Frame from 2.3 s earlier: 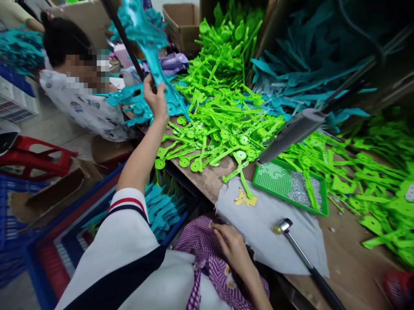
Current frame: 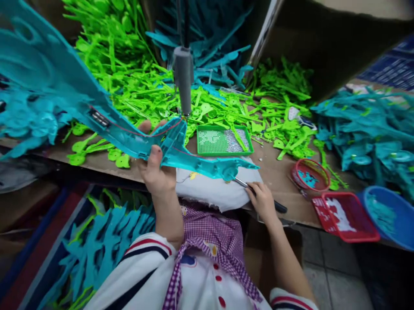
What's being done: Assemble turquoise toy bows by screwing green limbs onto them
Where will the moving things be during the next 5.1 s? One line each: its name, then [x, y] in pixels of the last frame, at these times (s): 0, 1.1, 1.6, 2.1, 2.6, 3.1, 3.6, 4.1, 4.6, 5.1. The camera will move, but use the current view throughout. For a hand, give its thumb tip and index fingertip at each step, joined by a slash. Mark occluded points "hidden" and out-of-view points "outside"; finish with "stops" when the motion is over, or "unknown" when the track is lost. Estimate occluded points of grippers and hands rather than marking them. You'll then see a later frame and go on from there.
turquoise bow half-shell with wires: [162, 145] [218, 178] [220, 169] [220, 183] [216, 176] stops
left hand: [156, 148]/[144, 124] [221, 184]/[221, 167] [226, 173]/[229, 160] [224, 182]/[234, 169] [200, 193]/[195, 182] [172, 198]/[174, 196] [173, 187]/[175, 187] [175, 203]/[178, 202] [161, 164]/[160, 161] [153, 143]/[151, 139]
right hand: [247, 189]/[246, 184] [243, 176]/[221, 162] [290, 194]/[282, 196] [247, 165]/[243, 168] [249, 172]/[245, 176] [255, 174]/[251, 177] [266, 154]/[277, 163] [224, 185]/[221, 174] [215, 187]/[213, 175] [186, 192]/[181, 193]

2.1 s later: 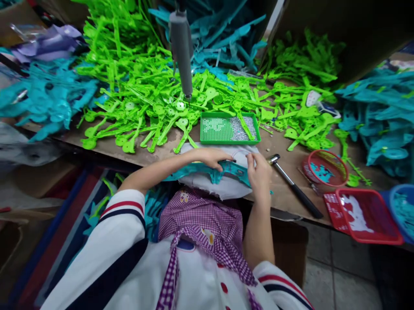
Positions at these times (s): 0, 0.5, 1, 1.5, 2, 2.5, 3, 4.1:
green plastic bow limb: hidden hidden hidden hidden hidden hidden [156, 137] [187, 157]
left hand: [224, 169]/[236, 157] [200, 179]/[196, 169] [172, 181]/[174, 180] [173, 172]/[176, 172] [174, 187]/[178, 187] [161, 148]/[160, 145] [155, 128]/[153, 124] [173, 160]/[182, 158]
right hand: [250, 152]/[245, 156] [252, 161]/[248, 165] [257, 163]/[254, 167] [272, 143]/[284, 153] [224, 173]/[222, 162] [215, 174]/[214, 163] [185, 177]/[181, 178] [231, 166]/[232, 161]

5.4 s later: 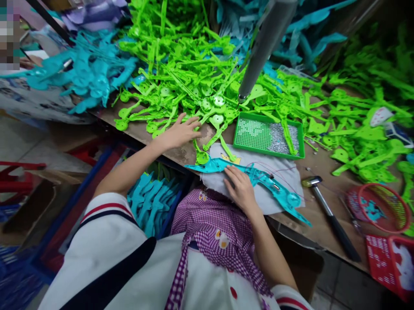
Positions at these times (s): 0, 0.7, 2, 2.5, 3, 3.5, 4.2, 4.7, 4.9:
turquoise bow half-shell with wires: [252, 176] [251, 176] [255, 180] [259, 181] [254, 179] [265, 186] [265, 183] [263, 189] [260, 186]
green plastic bow limb: [196, 145] [193, 150] [197, 151] [200, 153] [200, 156] stops
left hand: [191, 138]/[200, 141] [205, 168]/[208, 156] [209, 164]/[212, 159] [212, 164]/[215, 162] [215, 168]/[216, 166] [222, 171]/[223, 165] [222, 177]/[222, 176] [219, 183]/[225, 180] [213, 181]/[218, 179]
right hand: [225, 180]/[223, 169] [225, 178]/[221, 170] [296, 186]/[295, 181] [310, 182]/[311, 180] [252, 156]/[246, 143] [239, 162]/[240, 154] [236, 178]/[234, 172] [239, 178]/[246, 158] [206, 177]/[203, 167]

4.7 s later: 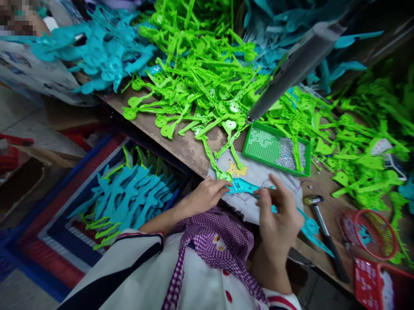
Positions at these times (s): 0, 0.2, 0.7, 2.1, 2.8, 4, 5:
left hand: [227, 190]/[232, 188] [221, 187]/[226, 186] [207, 163]/[210, 158] [207, 151]/[212, 149] stops
right hand: [253, 189]/[262, 170] [216, 182]/[212, 171] [215, 173]/[217, 176] [208, 149]/[211, 151] [211, 150]/[211, 151] [208, 150]/[208, 149] [209, 153]/[208, 154]

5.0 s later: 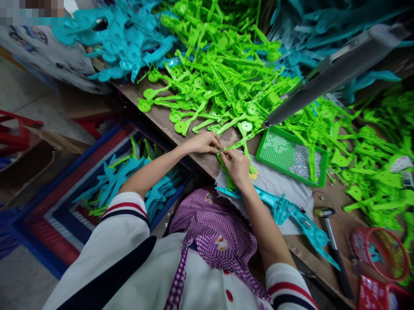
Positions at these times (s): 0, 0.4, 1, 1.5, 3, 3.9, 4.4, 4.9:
left hand: [217, 152]/[221, 150] [217, 153]/[221, 150] [217, 151]/[221, 151] [217, 153]/[221, 153] [218, 154]/[223, 152] [223, 166]/[225, 162] [221, 187]/[210, 182] [214, 210]/[209, 202]
right hand: [222, 153]/[220, 154] [221, 154]/[219, 154] [221, 155]/[219, 154] [222, 157]/[221, 157] [221, 167]/[218, 162] [232, 167]/[226, 166] [233, 192]/[227, 177] [215, 206]/[212, 205]

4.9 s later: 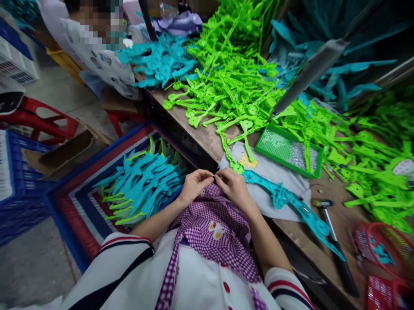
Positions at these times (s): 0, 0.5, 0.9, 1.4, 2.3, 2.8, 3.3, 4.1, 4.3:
left hand: [215, 178]/[212, 174] [215, 175]/[215, 175] [208, 180]/[209, 180] [217, 145]/[220, 143] [224, 144]/[226, 142] stops
right hand: [216, 175]/[214, 177] [218, 177]/[215, 176] [211, 180]/[210, 180] [228, 147]/[230, 149] [226, 143]/[228, 146] [228, 143]/[228, 146] [225, 150]/[224, 149] [230, 150]/[227, 147] [233, 154]/[234, 156]

